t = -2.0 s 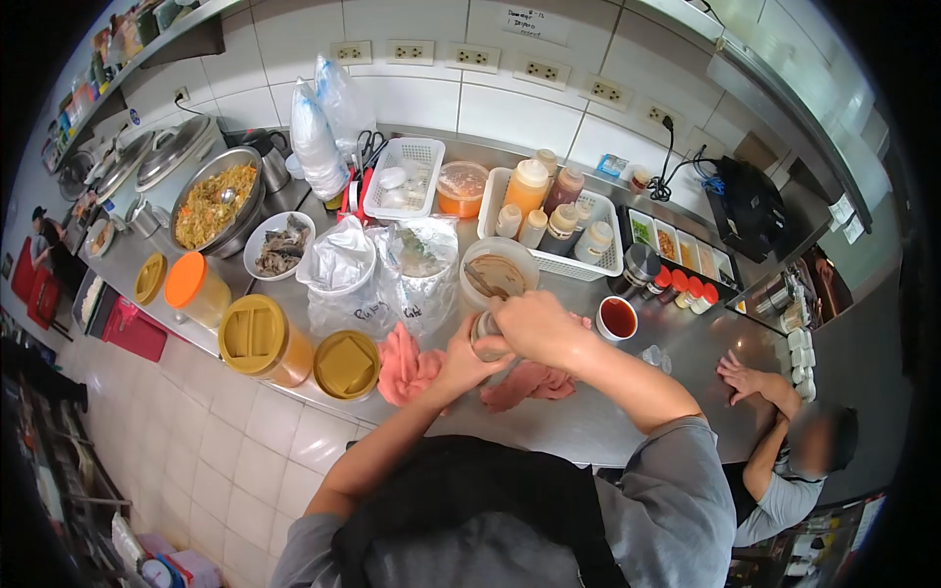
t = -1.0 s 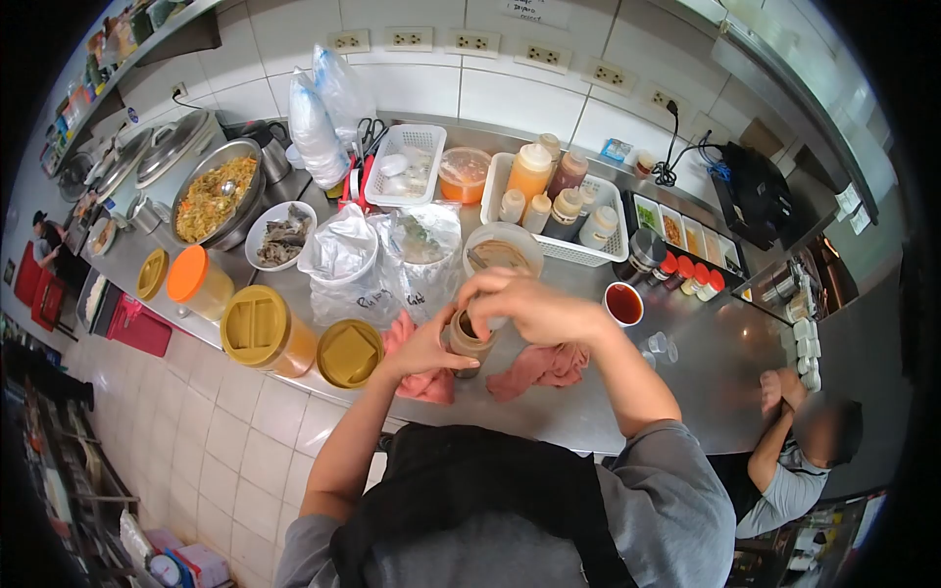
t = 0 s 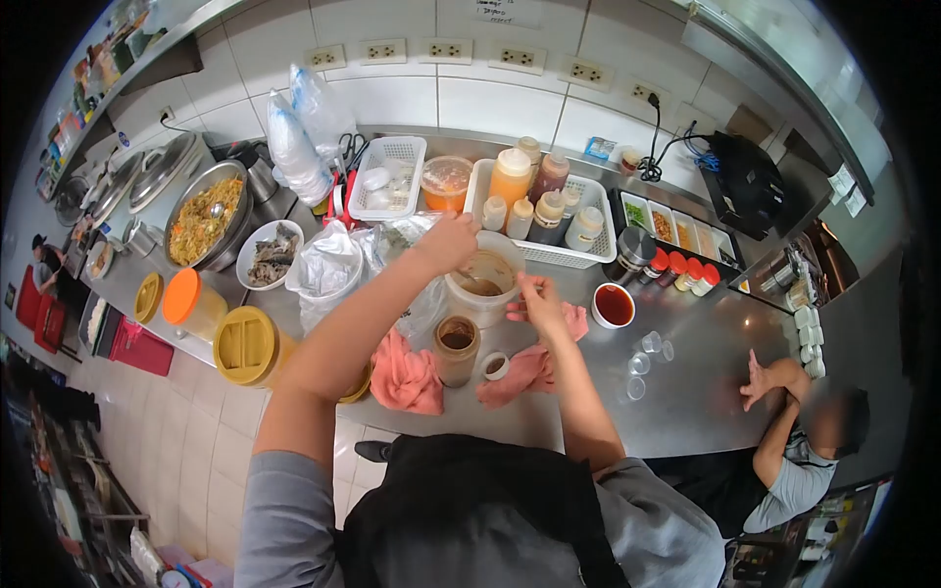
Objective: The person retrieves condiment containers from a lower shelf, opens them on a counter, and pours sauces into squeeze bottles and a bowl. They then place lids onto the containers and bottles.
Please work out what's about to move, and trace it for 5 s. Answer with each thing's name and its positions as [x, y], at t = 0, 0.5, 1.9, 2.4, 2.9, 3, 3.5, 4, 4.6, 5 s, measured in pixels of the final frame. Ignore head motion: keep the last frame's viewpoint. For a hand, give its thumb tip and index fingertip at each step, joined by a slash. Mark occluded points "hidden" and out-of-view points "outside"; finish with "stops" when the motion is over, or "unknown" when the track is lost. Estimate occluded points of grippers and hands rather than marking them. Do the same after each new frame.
large clear plastic tub of brown sauce: [482, 279] [486, 277] [455, 263] [453, 277] [448, 278] [447, 275] [454, 263] [452, 249] [451, 259] [462, 280]
metal spoon: [473, 279] [475, 281] [421, 259] [417, 281] [408, 294] [407, 295] [405, 299] [398, 296] [403, 299] [440, 268]
left hand: [461, 263]/[465, 254] [461, 259]/[463, 256] [414, 274]/[404, 267] [411, 300]/[400, 295] [407, 308]/[395, 306] [406, 309]/[394, 308] [405, 309]/[394, 308] [399, 302]/[387, 301] [399, 311]/[388, 310] [419, 278]/[411, 269]
right hand: [518, 272]/[525, 279] [511, 281]/[519, 286] [508, 302]/[526, 275] [505, 316]/[524, 289] [502, 319]/[520, 293] [502, 318]/[520, 292] [507, 313]/[529, 284] [511, 306]/[537, 277] [505, 315]/[526, 287] [509, 299]/[520, 283]

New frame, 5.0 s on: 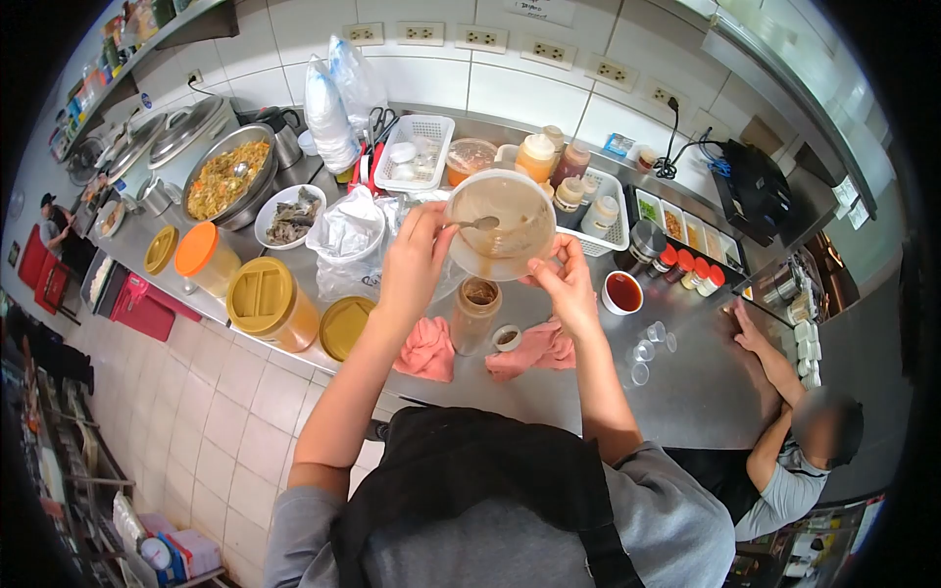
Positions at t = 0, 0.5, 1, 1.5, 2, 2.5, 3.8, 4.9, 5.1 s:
translucent squeeze bottle of brown sauce: [475, 315] [475, 315] [475, 315] [475, 308] [471, 308] [475, 312] [473, 309] [642, 197] [647, 145]
white squeeze bottle cap: [506, 338] [506, 338] [510, 333] [503, 266] [468, 284] [481, 293] [484, 283] [677, 138] [662, 102]
large clear plastic tub of brown sauce: [500, 225] [518, 264] [519, 247] stops
metal spoon: [472, 223] [501, 239] [530, 238] stops
left hand: [452, 230]/[445, 221] [493, 216]/[489, 202] [445, 311]/[430, 266] [490, 332]/[464, 282] [490, 331]/[465, 283] [487, 334]/[470, 285] [488, 333]/[472, 283] [443, 357]/[435, 339] [449, 351]/[446, 339]
right hand: [533, 261]/[545, 247] [545, 265]/[545, 278] [508, 352]/[515, 319] [523, 299]/[493, 258] [501, 302]/[473, 278] [466, 303]/[494, 274] [481, 312]/[474, 270] [647, 141]/[680, 143] [641, 101]/[670, 102]

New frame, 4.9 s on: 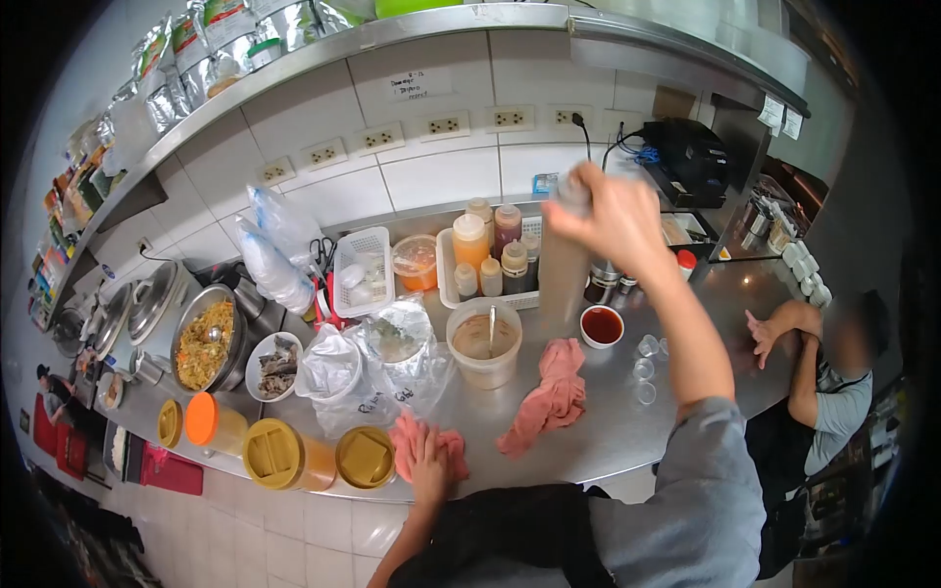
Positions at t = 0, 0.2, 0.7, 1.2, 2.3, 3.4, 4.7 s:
translucent squeeze bottle of brown sauce: [565, 262] [560, 191] [532, 224] [524, 220] stops
white squeeze bottle cap: [573, 191] [556, 142] [530, 201] stops
large clear plastic tub of brown sauce: [484, 343] [484, 343] [484, 343] [484, 343] [480, 345] [353, 471] [355, 472]
mustard-yellow round lid: [365, 457] [365, 457] [365, 457] [365, 457] [367, 462] [317, 466] [342, 458]
left hand: [455, 455]/[441, 441] [456, 449]/[449, 440] [457, 452]/[454, 443] [456, 446]/[447, 432] [364, 491]/[362, 498] [323, 511]/[304, 500] [319, 471]/[320, 478]
right hand: [546, 208]/[583, 186] [536, 150]/[565, 135] [516, 200]/[539, 192] [547, 292]/[559, 299] [514, 325]/[511, 323] [363, 433]/[362, 427] [346, 436]/[351, 426]

